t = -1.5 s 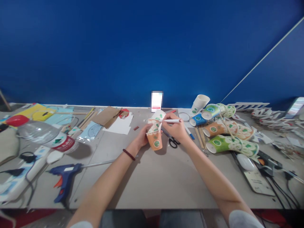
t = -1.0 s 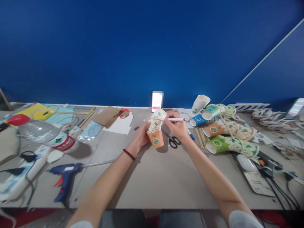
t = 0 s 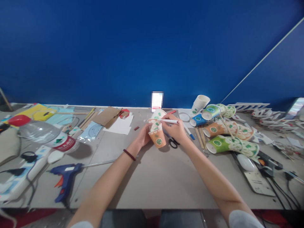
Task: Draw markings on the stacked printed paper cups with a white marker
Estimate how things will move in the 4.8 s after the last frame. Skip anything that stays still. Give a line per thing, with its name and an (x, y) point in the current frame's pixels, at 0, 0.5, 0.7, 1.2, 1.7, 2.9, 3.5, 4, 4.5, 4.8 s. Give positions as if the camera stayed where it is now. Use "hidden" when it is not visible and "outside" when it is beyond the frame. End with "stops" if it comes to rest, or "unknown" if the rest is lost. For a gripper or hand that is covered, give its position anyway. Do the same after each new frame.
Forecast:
white marker with red end: (169, 121) (169, 121) (169, 121) (175, 120) (173, 120) (176, 119) (174, 120) stops

